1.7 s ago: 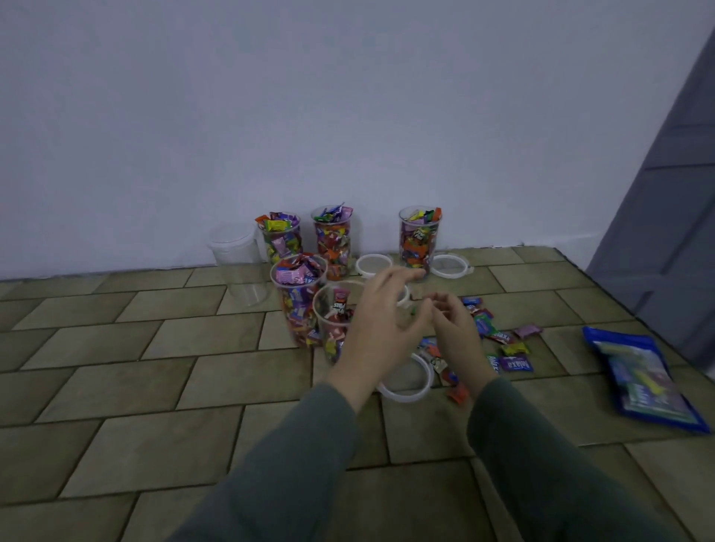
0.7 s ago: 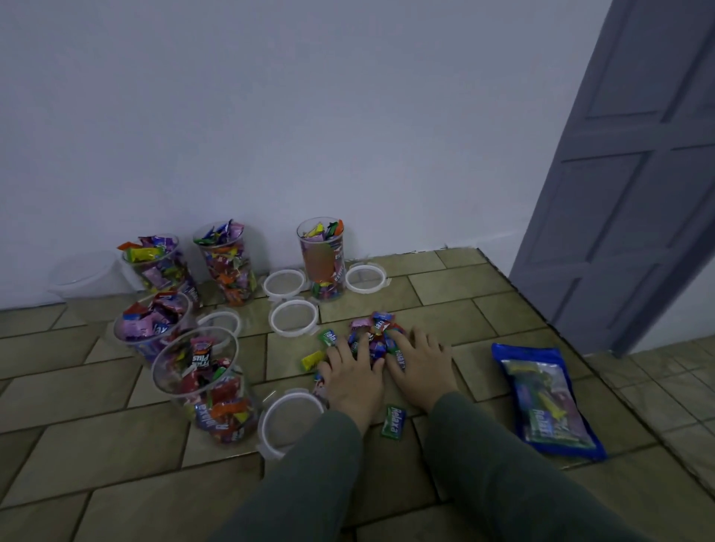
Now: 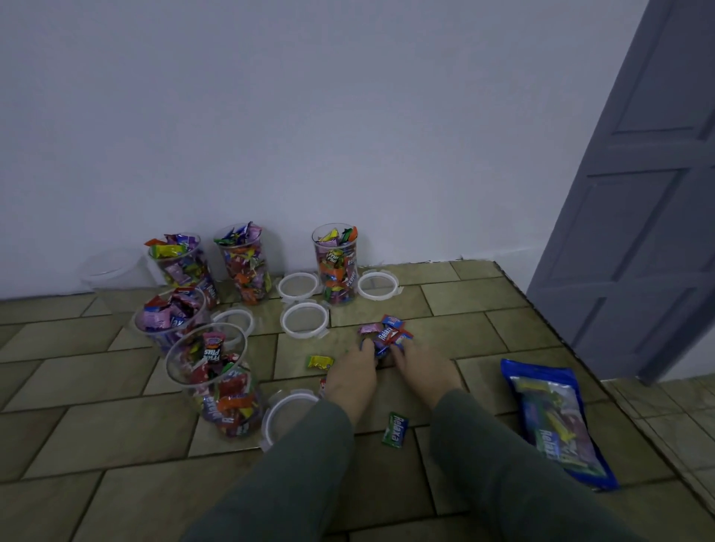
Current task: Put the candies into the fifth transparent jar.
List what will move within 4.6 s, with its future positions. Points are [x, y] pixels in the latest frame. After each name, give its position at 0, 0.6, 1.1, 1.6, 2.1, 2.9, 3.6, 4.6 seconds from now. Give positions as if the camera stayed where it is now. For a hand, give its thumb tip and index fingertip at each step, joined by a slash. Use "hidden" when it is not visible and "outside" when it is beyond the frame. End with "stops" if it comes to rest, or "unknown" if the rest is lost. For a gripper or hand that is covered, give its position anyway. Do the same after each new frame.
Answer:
clear jar of candies: [218, 381] [218, 381] [218, 381] [218, 381] [218, 381] [217, 381] [199, 386] [213, 385]
handful of wrapped candies: [360, 356] [336, 316] [210, 274] [163, 313] [194, 362] hidden hidden hidden
handful of wrapped candies: [402, 349] [379, 311] [268, 283] [228, 304] [230, 311] [207, 360] stops
left hand: [372, 353]/[366, 350] [347, 306]/[340, 328] [222, 263]/[233, 283] [161, 283]/[188, 294] [169, 317]/[196, 313] [239, 380]/[208, 321] [203, 376]/[161, 321] [378, 374]/[358, 336]
right hand: [395, 343]/[404, 348] [389, 274]/[373, 306] [299, 226]/[269, 252] [261, 257]/[229, 277] [262, 262]/[227, 280] [174, 327]/[178, 324] [207, 314]/[206, 308] [373, 353]/[380, 322]

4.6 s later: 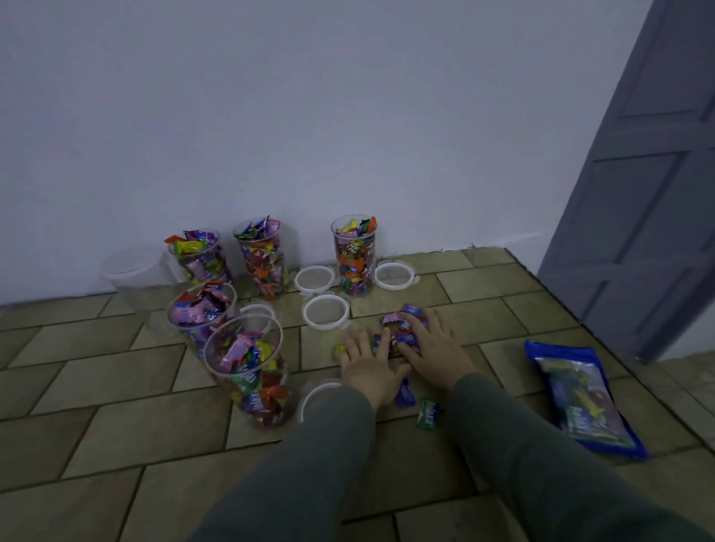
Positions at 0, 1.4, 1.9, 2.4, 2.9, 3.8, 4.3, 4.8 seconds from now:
handful of mixed wrapped candies: [366, 345] [375, 312] [365, 293] [294, 267] [228, 303] [234, 354] hidden hidden
handful of red and blue wrapped candies: [406, 325] [413, 304] [402, 277] [338, 255] [263, 277] [252, 278] [250, 343] [250, 343]
left hand: [407, 360]/[383, 325] [362, 313]/[367, 308] [350, 291]/[356, 288] [273, 250]/[278, 265] [209, 292]/[223, 302] [267, 380]/[217, 317] [277, 370]/[231, 316] [276, 368]/[226, 316]
right hand: [400, 341]/[404, 310] [407, 291]/[410, 306] [396, 255]/[389, 274] [339, 225]/[322, 246] [270, 246]/[249, 271] [239, 257]/[229, 282] [217, 310]/[215, 311] [231, 338]/[234, 334]

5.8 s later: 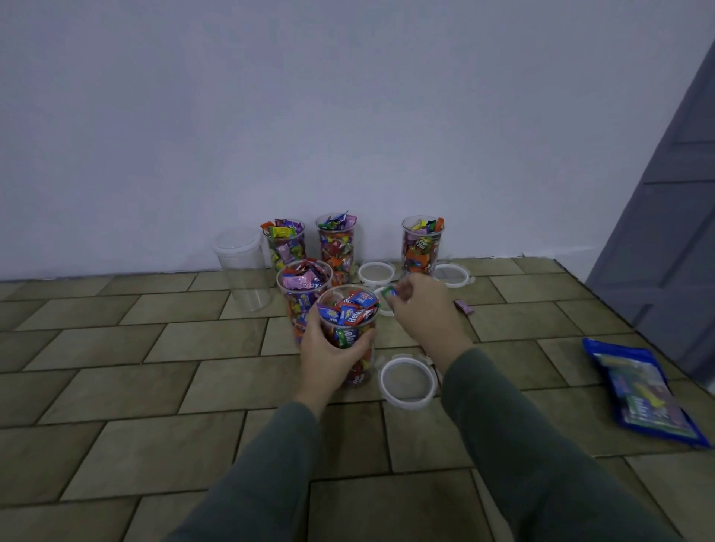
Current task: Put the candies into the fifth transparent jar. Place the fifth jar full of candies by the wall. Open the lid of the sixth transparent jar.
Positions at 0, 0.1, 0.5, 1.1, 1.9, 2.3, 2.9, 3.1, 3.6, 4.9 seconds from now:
clear jar of candies: [349, 331] [350, 331] [349, 332] [326, 344] [210, 349] stops
round clip-on lid: [408, 382] [408, 382] [408, 382] [383, 392] [271, 399] [267, 418] stops
clear plastic jar: [246, 270] [246, 270] [246, 270] [246, 270] [246, 270] [246, 270] [246, 270] [246, 270] [242, 280] [374, 363]
round clip-on lid: [238, 239] [238, 239] [238, 239] [238, 239] [238, 239] [238, 239] [238, 239] [238, 239] [235, 249] [377, 319]
green wrapped candy: [390, 293] [375, 270] [332, 319] [332, 319] hidden hidden hidden hidden hidden hidden
left hand: [373, 335]/[336, 301] [373, 335]/[335, 299] [376, 335]/[336, 297] [349, 352]/[312, 311] [236, 344]/[183, 314] [163, 263]/[158, 252] [241, 255]/[222, 228] [249, 262]/[234, 225] [242, 273]/[236, 232] [402, 343]/[357, 294]
right hand: [391, 292]/[396, 290] [373, 272]/[378, 269] [396, 304]/[392, 306] [387, 363]/[381, 360] [283, 371]/[289, 372] [257, 299]/[258, 302] [253, 343]/[260, 321] [245, 343]/[253, 310] [248, 344]/[255, 317] [403, 392]/[405, 361]

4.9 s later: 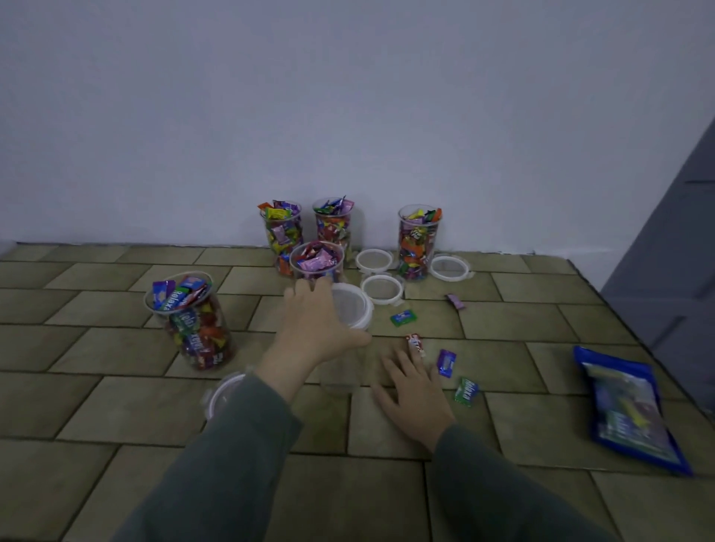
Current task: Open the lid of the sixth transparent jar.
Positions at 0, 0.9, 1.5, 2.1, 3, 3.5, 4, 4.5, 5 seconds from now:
clear plastic jar: [344, 349] [352, 345] [353, 345] [357, 350] [349, 360] [348, 355] [347, 350] [352, 335] [339, 334]
round clip-on lid: [347, 306] [349, 309] [350, 307] [355, 313] [335, 309] [339, 307] [343, 306] [399, 275] [395, 377]
left hand: [368, 332]/[332, 280] [383, 343]/[323, 297] [377, 344]/[338, 300] [370, 361]/[352, 317] [378, 359]/[350, 325] unknown
right hand: [374, 380]/[383, 350] [387, 357]/[389, 351] [367, 290]/[370, 301] [341, 276]/[361, 294] [299, 333]/[301, 284] unknown

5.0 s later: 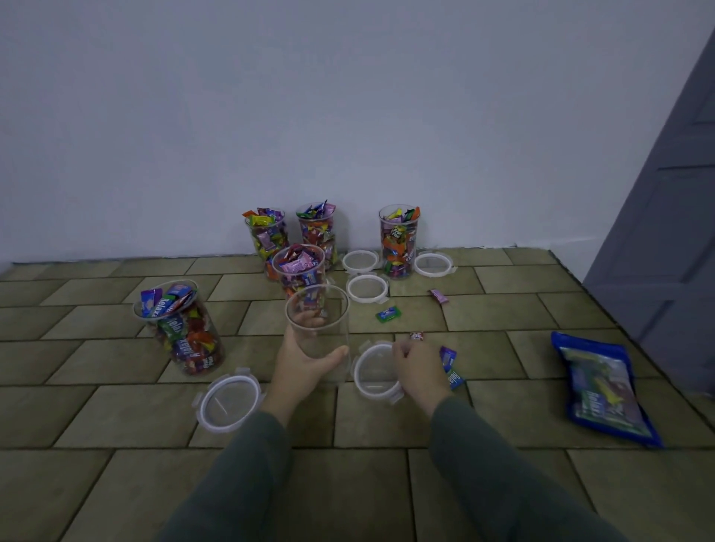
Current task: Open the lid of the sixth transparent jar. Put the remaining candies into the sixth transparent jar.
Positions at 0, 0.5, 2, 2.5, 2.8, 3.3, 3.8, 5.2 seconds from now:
few wrapped candies, green and white: [389, 314] [389, 314] [389, 311] hidden hidden hidden [280, 264] [327, 372]
few wrapped candies, pink and purple: [438, 296] [438, 296] [430, 304] [422, 295] [416, 288] [405, 276] [339, 255] [326, 360]
left hand: [346, 352]/[322, 320] [350, 351]/[312, 318] [397, 322]/[399, 315] [394, 315]/[392, 303] [387, 322]/[388, 320] [372, 251]/[373, 252] [287, 252]/[293, 253] [283, 281]/[317, 288]
right hand: [398, 343]/[392, 360] [393, 352]/[395, 356] [423, 303]/[431, 294] [427, 305]/[435, 309] [427, 314]/[434, 327] [406, 265]/[397, 285] [342, 232]/[338, 255] [310, 275]/[306, 279]

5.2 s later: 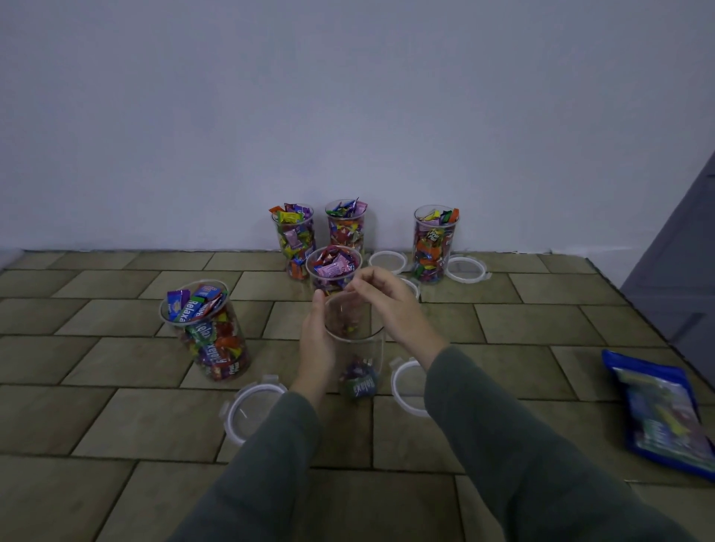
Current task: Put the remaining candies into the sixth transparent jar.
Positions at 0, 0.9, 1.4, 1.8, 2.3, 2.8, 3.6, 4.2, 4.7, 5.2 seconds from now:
blue candy bag: [663, 413] [663, 413] [640, 407] [589, 364] [535, 373] [529, 377] [506, 375] [522, 381] [509, 365] [520, 382]
left hand: [323, 287]/[356, 295] [569, 353]/[562, 348] [610, 355]/[587, 345] [562, 331]/[566, 340] [521, 347]/[520, 355] [503, 340]/[509, 353] [483, 354]/[487, 373] [489, 348]/[488, 351] [468, 349]/[467, 355] [412, 346]/[360, 322]
right hand: [354, 282]/[350, 287] [598, 343]/[594, 339] [662, 385]/[665, 382] [588, 352]/[589, 337] [519, 323]/[513, 333] [507, 329]/[501, 335] [494, 349]/[500, 366] [507, 338]/[530, 362] [513, 338]/[527, 354] [468, 349]/[477, 368]

